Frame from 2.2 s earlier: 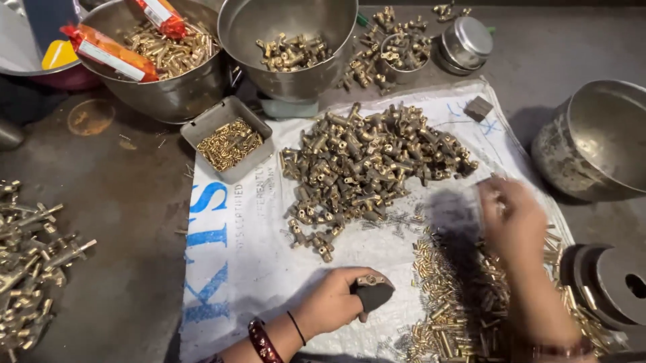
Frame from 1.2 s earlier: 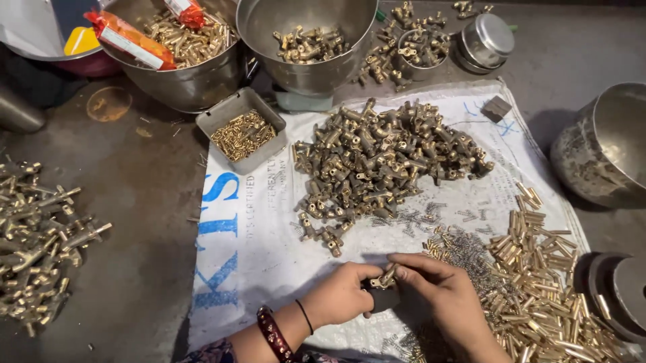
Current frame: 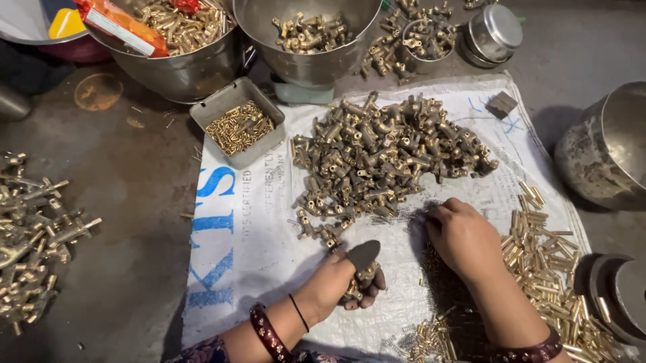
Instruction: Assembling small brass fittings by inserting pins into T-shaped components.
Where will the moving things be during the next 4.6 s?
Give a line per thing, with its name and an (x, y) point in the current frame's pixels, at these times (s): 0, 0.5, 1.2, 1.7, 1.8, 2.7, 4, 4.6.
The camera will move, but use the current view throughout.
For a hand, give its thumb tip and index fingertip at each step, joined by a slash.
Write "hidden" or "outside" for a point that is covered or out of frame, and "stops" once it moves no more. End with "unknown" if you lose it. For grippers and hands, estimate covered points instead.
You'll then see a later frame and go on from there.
brass T-shaped fitting: (361, 282) (359, 282) (358, 303) (350, 303) (356, 310) (357, 313) stops
brass T-shaped fitting: hidden hidden hidden (396, 253) (370, 267) (380, 277) (377, 282) (387, 286)
left hand: (370, 244)/(377, 284) (366, 249)/(375, 267) (385, 265)/(387, 292) (375, 270)/(393, 272) (386, 279)/(397, 285) (389, 292)/(399, 288) (388, 295)/(393, 295) (382, 302)/(393, 293)
right hand: (430, 227)/(434, 216) (390, 285)/(386, 270) (415, 230)/(417, 223) (415, 252)/(415, 236) (417, 264)/(415, 243) (473, 228)/(471, 209) (511, 218)/(522, 213) (408, 276)/(399, 271)

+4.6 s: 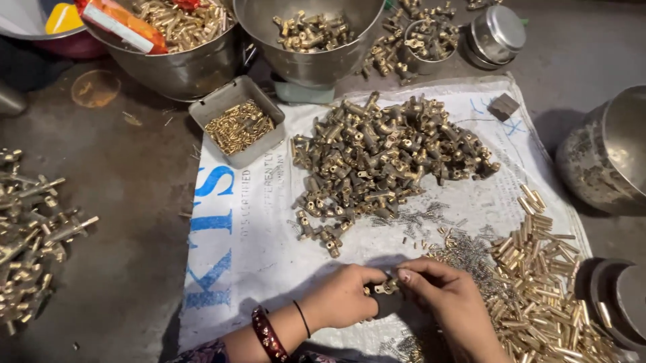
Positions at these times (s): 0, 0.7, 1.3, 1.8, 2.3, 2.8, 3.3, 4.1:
brass T-shaped fitting: (353, 317) (351, 318) (350, 307) (344, 300) (351, 305) hidden hidden hidden
brass T-shaped fitting: (387, 287) (378, 289) (371, 289) (363, 280) (369, 286) hidden hidden hidden
left hand: (381, 304)/(393, 294) (390, 289)/(391, 304) (384, 265)/(389, 292) (367, 249)/(378, 263) (376, 264)/(381, 278) (187, 219)/(171, 198) (280, 233)/(304, 215) (408, 306)/(409, 287)
right hand: (408, 277)/(399, 273) (399, 295)/(396, 285) (417, 253)/(425, 241) (384, 285)/(388, 270) (386, 289)/(392, 278) (406, 301)/(407, 290) (452, 248)/(455, 237) (432, 235)/(439, 222)

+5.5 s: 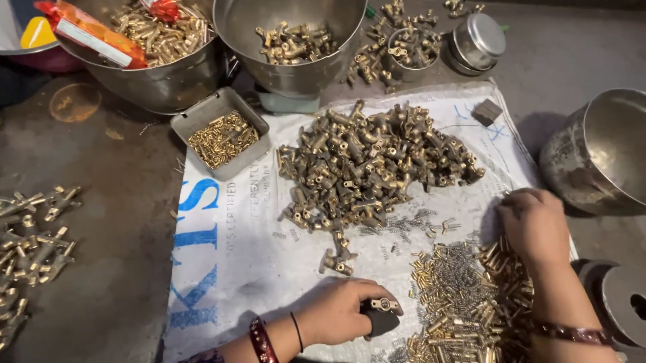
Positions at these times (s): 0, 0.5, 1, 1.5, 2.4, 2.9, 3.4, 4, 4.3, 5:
brass T-shaped fitting: (382, 305) (379, 296) (383, 300) (374, 300) (357, 300) (331, 318) hidden hidden hidden hidden
brass T-shaped fitting: (336, 264) (336, 264) (336, 264) (336, 264) (336, 264) (336, 264) (336, 265) (343, 348) (335, 322) (327, 296)
left hand: (382, 320)/(394, 306) (385, 314)/(386, 311) (382, 317)/(388, 312) (381, 302)/(384, 314) (369, 260)/(371, 286) (330, 289)/(349, 301) (318, 281)/(332, 266) (331, 359)/(353, 345) (328, 337)/(333, 319) (343, 311)/(348, 306)
right hand: (507, 211)/(514, 199) (400, 290)/(391, 282) (403, 295)/(394, 289) (439, 241)/(442, 231) (379, 302)/(381, 291) (341, 314)/(351, 306) (362, 266)/(357, 249) (294, 243)/(291, 232) (308, 268)/(308, 256) (441, 221)/(453, 205)

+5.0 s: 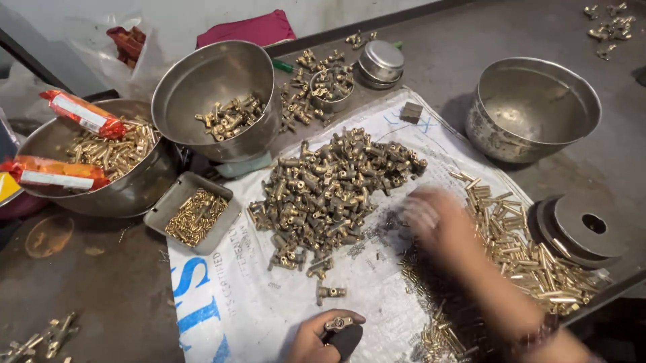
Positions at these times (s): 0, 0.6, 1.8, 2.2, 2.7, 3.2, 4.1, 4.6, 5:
brass T-shaped fitting: (338, 324) (343, 322) (328, 336) (329, 333) (331, 342) outside hidden hidden hidden
brass T-shaped fitting: (329, 292) (329, 292) (329, 292) (329, 292) (329, 292) (326, 294) (350, 318) (337, 318) (124, 323)
left hand: (358, 332)/(362, 326) (360, 333)/(360, 332) (319, 290)/(344, 327) (320, 295)/(340, 310) (329, 310)/(345, 315) (360, 329)/(369, 344) (351, 343)/(363, 329) (343, 335)/(352, 313) (133, 343)/(110, 322)
right hand: (406, 216)/(411, 199) (376, 307)/(372, 302) (409, 227)/(412, 218) (354, 325)/(342, 312) (344, 332)/(341, 322) (348, 285)/(347, 272) (304, 285)/(295, 275) (360, 319)/(353, 313) (475, 193)/(479, 182)

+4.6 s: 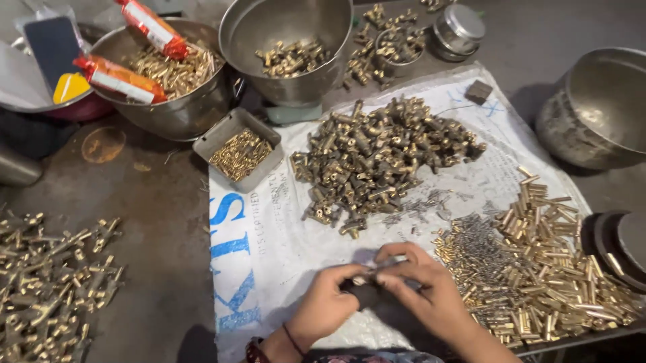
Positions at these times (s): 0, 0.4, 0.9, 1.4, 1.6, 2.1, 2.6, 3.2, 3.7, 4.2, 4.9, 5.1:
brass T-shaped fitting: (360, 279) (159, 239) (401, 268) (423, 300) (412, 295) (383, 283) (376, 285) (370, 279) hidden hidden hidden hidden
brass T-shaped fitting: hidden hidden hidden hidden hidden hidden hidden hidden (359, 263) (371, 263) (384, 275) (382, 272)
left hand: (362, 296)/(374, 278) (165, 258)/(147, 235) (388, 300)/(407, 281) (430, 321)/(422, 313) (417, 302)/(418, 309) (387, 258)/(396, 288) (371, 254)/(374, 270) (365, 247)/(381, 272) (373, 275)/(379, 257) (385, 279)/(388, 246) (397, 283)/(403, 269) (390, 290)/(403, 269)
right hand: (385, 285)/(379, 277) (528, 190)/(535, 179) (442, 246)/(434, 230) (438, 293)/(439, 281) (431, 307)/(428, 291) (440, 234)/(442, 222) (396, 289)/(393, 276) (385, 255)/(387, 240) (412, 238)/(401, 216) (427, 230)/(420, 215) (530, 177)/(535, 169) (481, 200)/(478, 187)

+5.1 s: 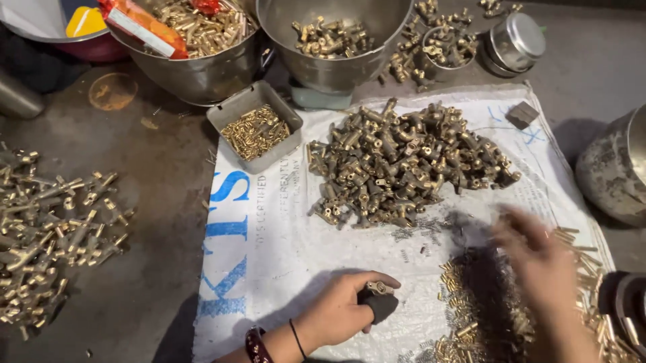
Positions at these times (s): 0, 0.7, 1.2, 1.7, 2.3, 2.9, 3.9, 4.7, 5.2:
brass T-shaped fitting: (378, 288) (355, 328) (355, 320) (355, 296) (350, 318) hidden hidden hidden hidden
brass T-shaped fitting: hidden hidden hidden hidden hidden (431, 206) (370, 286) (352, 277) hidden
left hand: (383, 309)/(401, 291) (385, 302)/(386, 311) (379, 286)/(382, 310) (356, 260)/(367, 281) (370, 279)/(380, 290) (368, 286)/(378, 279) (373, 304)/(385, 275) (356, 286)/(365, 266) (139, 223)/(148, 200)
right hand: (497, 233)/(496, 218) (387, 315)/(393, 297) (474, 216)/(480, 208) (378, 299)/(377, 286) (409, 235)/(422, 222) (426, 207)/(435, 187) (473, 244)/(472, 226) (410, 290)/(402, 271) (566, 239)/(570, 231)

